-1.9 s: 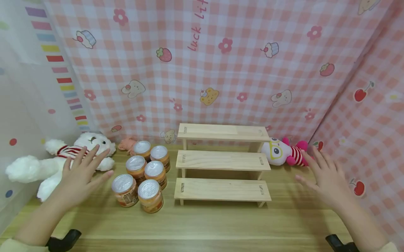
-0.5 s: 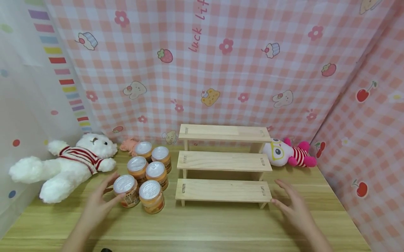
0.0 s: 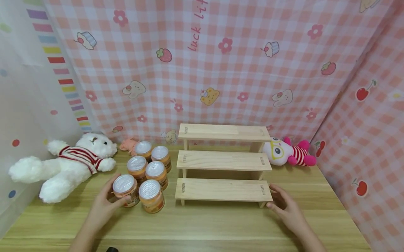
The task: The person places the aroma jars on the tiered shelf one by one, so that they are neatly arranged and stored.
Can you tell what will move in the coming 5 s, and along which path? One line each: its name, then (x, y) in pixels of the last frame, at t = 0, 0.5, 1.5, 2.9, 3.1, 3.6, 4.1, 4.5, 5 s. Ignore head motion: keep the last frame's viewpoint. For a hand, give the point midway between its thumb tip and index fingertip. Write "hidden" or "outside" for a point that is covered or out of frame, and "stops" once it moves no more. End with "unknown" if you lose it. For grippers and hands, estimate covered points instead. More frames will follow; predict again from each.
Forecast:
orange aroma jar with silver lid: (126, 190) (126, 190) (119, 185) (149, 153) (162, 151) (197, 150) (224, 146) (240, 142) (248, 129)
left hand: (127, 182) (129, 184) (121, 178) (154, 148) (165, 147) (198, 144) (226, 141) (241, 135) (248, 122)

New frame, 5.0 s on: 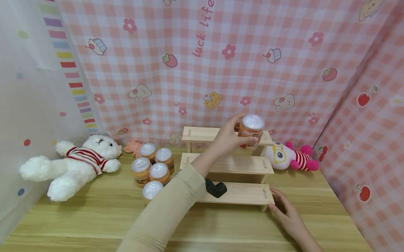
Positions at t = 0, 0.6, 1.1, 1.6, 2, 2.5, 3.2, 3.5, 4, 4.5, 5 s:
left hand: (250, 125) (249, 119) (249, 118) (243, 116) (239, 119) (228, 134) (196, 156) (182, 162) (164, 174) (155, 183) (154, 190)

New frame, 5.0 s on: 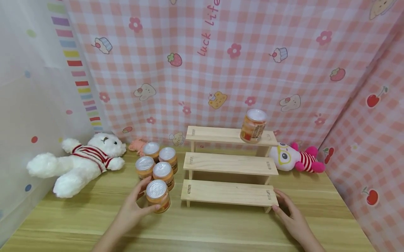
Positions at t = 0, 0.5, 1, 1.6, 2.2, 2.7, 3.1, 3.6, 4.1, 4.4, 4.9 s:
orange aroma jar with silver lid: (158, 196) (158, 196) (158, 197) (159, 197) (159, 188) (170, 176) (185, 165) (204, 148) (214, 132) (215, 125) (217, 123)
left hand: (157, 188) (159, 189) (159, 190) (160, 189) (161, 180) (171, 169) (186, 158) (203, 142) (213, 126) (215, 119) (217, 115)

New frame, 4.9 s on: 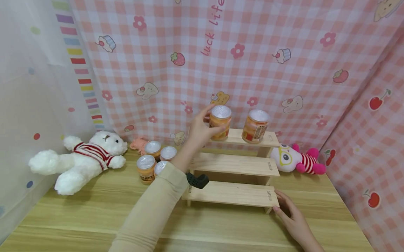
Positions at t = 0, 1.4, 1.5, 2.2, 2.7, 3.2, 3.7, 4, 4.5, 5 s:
left hand: (219, 115) (206, 130) (203, 133) (172, 150) (153, 155) (148, 160) stops

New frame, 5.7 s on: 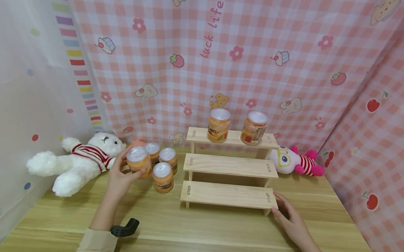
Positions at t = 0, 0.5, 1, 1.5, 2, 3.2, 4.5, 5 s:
orange aroma jar with silver lid: (140, 162) (142, 159) (159, 161) (185, 165) (211, 164) (253, 157) stops
left hand: (140, 156) (143, 154) (159, 157) (184, 159) (209, 158) (251, 150) (251, 151) (238, 155)

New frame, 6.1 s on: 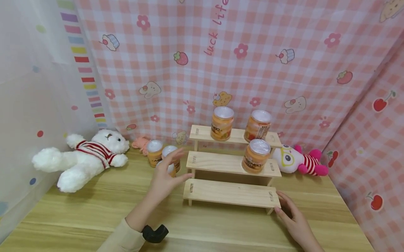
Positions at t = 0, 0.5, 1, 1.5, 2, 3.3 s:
orange aroma jar with silver lid: (166, 175) (166, 175) (166, 175) (166, 175) (166, 175) (174, 166)
left hand: (188, 160) (171, 163) (165, 168) (166, 169) (165, 170) (173, 160)

